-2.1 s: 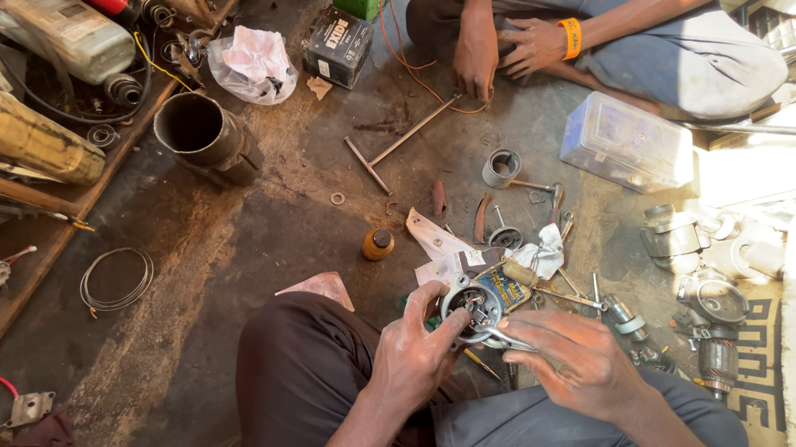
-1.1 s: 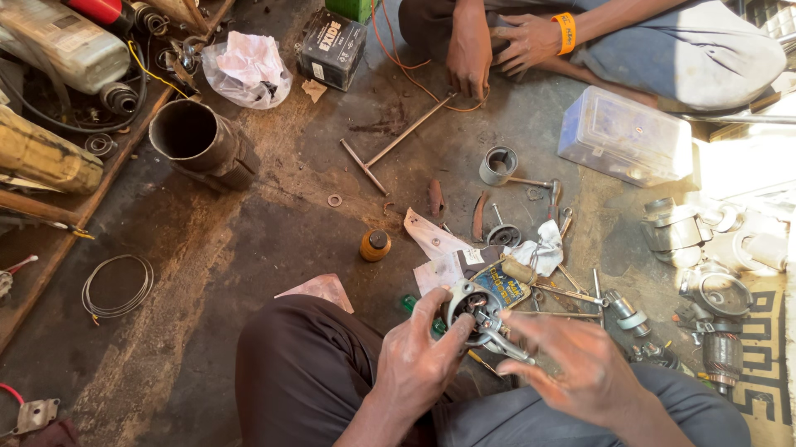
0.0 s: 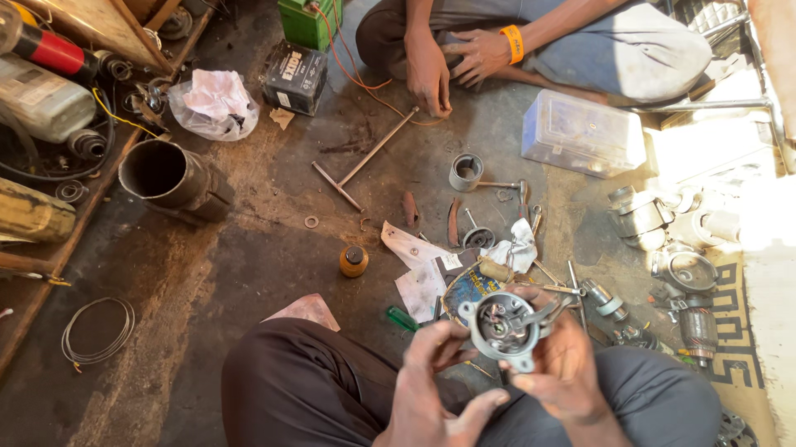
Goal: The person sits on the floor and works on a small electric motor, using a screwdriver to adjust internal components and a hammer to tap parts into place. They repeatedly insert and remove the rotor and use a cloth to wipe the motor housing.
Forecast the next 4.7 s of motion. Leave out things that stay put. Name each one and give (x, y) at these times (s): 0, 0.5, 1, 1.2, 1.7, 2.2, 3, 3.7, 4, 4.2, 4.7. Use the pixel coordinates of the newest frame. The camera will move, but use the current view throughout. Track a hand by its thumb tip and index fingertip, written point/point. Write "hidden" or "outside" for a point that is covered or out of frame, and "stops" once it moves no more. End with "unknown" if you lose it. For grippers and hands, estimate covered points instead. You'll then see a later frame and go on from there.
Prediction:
silver motor end housing: (504, 327) (451, 405) (441, 368) (437, 354) (427, 321) (438, 321) (445, 316) stops
slim metal tool: (544, 313) (448, 370) (436, 415) (431, 430) (412, 292) (423, 298) (446, 302) stops
left hand: (507, 396)/(450, 316) (407, 337)/(477, 348) (414, 370)/(464, 371) (411, 365)/(457, 362) (385, 295)/(425, 285) (432, 341)/(427, 285) (440, 323)/(434, 282) stops
right hand: (520, 377)/(516, 289) (497, 416)/(431, 350) (478, 423)/(458, 405) (498, 370)/(491, 364) (461, 306)/(455, 300) (490, 294)/(491, 284) (465, 328)/(464, 310) (463, 329)/(461, 316) (466, 328)/(460, 310) stops

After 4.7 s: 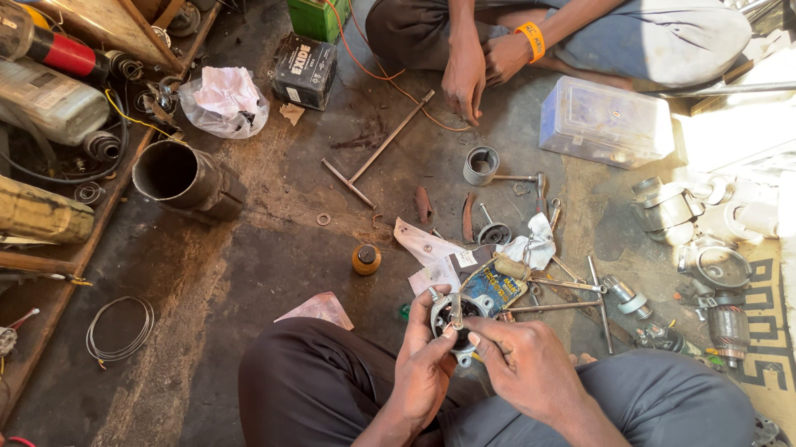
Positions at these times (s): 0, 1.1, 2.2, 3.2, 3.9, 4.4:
slim metal tool: (456, 310) (450, 310) (463, 308) (437, 306) (439, 306) (446, 303)
left hand: (452, 332)/(445, 288) (440, 316)/(444, 289) (448, 322)/(432, 294) (456, 332)/(456, 314) (458, 343)/(454, 325) (456, 339)/(457, 321)
right hand: (476, 340)/(467, 319) (469, 341)/(465, 321) (469, 360)/(473, 315) (468, 352)/(470, 316) (474, 354)/(475, 311) (475, 348)/(480, 307)

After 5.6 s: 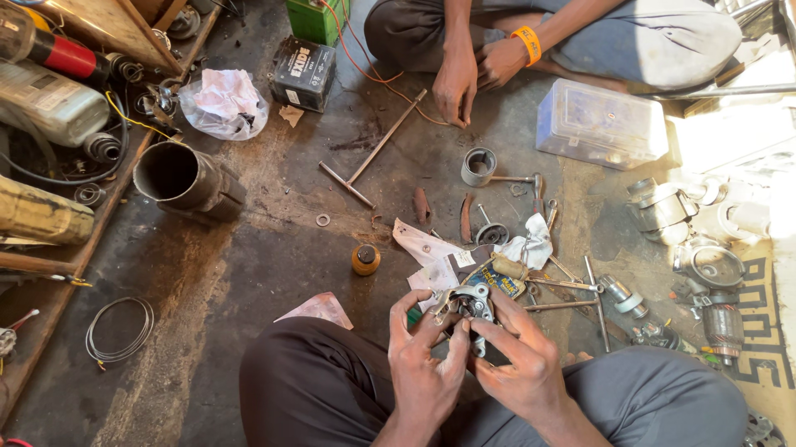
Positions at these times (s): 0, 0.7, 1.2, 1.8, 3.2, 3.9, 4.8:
left hand: (460, 327)/(456, 313) (462, 332)/(458, 312) (464, 335)/(459, 316) (468, 339)/(459, 314) (463, 336)/(463, 328) stops

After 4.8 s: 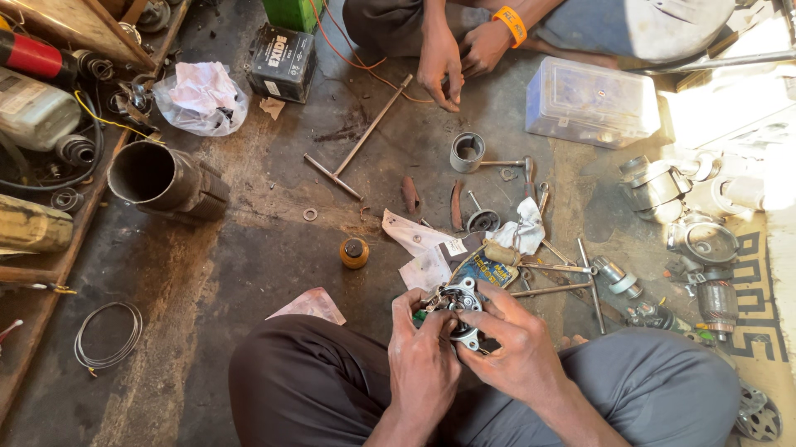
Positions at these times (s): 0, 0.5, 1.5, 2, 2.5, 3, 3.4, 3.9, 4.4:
slim metal tool: (434, 302) (435, 298) (434, 299) (433, 299) (434, 300) (432, 301) (433, 300) (456, 302) (447, 318)
left hand: (450, 329)/(450, 314) (452, 324)/(450, 312) (453, 325)/(454, 308) (453, 326)/(455, 312) (454, 325)/(453, 313) (456, 327)/(458, 314) (454, 329)/(452, 319) (453, 340)/(453, 320) (466, 338)/(457, 307)
right hand: (463, 344)/(462, 312) (463, 341)/(467, 307) (468, 339)/(466, 307) (467, 340)/(467, 306) (465, 340)/(468, 309) (469, 342)/(466, 307) (466, 344)/(464, 310) (473, 344)/(478, 305) (476, 343)/(474, 308)

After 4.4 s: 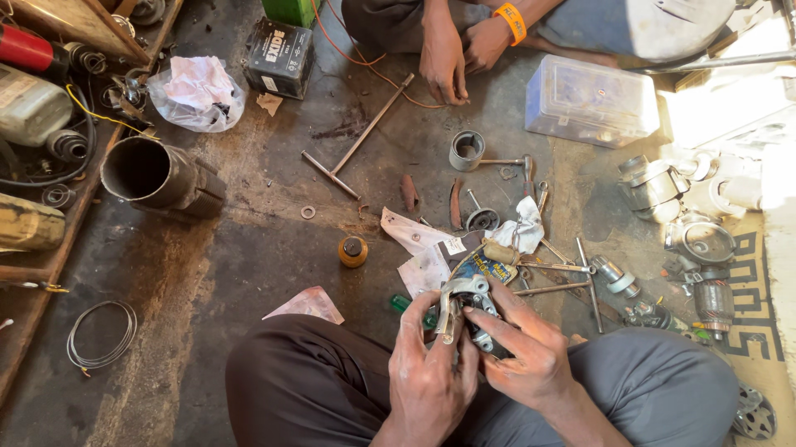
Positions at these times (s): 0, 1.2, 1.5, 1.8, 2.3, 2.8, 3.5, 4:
slim metal tool: (446, 317) (440, 305) (439, 306) (441, 307) (444, 306) (439, 307) (437, 302) (431, 301)
left hand: (466, 337)/(457, 306) (455, 334)/(446, 321) (457, 337)/(448, 323) (460, 340)/(451, 322) (463, 339)/(455, 320) (463, 337)/(457, 320) (453, 325)/(448, 316) (451, 328)/(448, 311)

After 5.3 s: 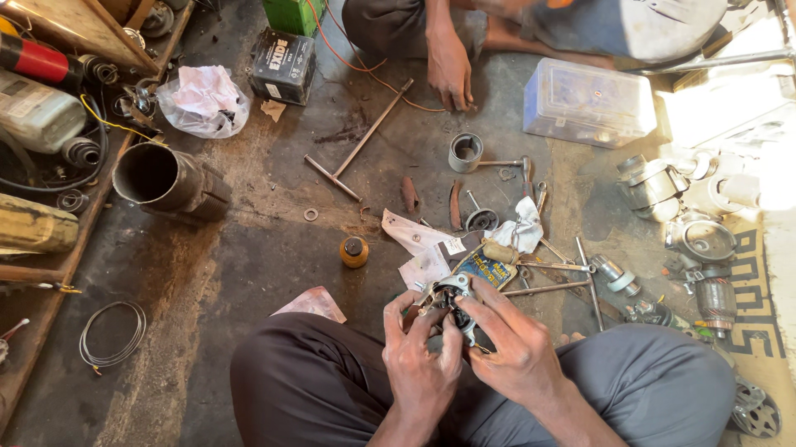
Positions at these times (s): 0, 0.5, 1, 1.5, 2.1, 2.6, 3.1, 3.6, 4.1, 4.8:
silver motor end housing: (453, 307) (463, 303) (462, 300) (476, 299) (451, 305) (450, 304) (458, 306) stops
slim metal tool: (425, 299) (454, 300) (451, 303) (471, 299) (464, 320) (474, 316) (484, 326) (481, 326) stops
left hand: (448, 322)/(443, 307) (455, 325)/(447, 314) (452, 326)/(444, 315) (467, 346)/(461, 334) (399, 292)/(444, 265) (410, 303)/(440, 269) (422, 310)/(449, 273) (418, 307)/(448, 273) stops
right hand: (470, 338)/(465, 295) (467, 323)/(477, 296) (467, 331)/(460, 298) (477, 322)/(492, 296) (465, 346)/(454, 310) (451, 328)/(459, 302) (464, 323)/(464, 304) (464, 327)/(461, 308) (463, 323)/(460, 304) (492, 322)/(482, 300)

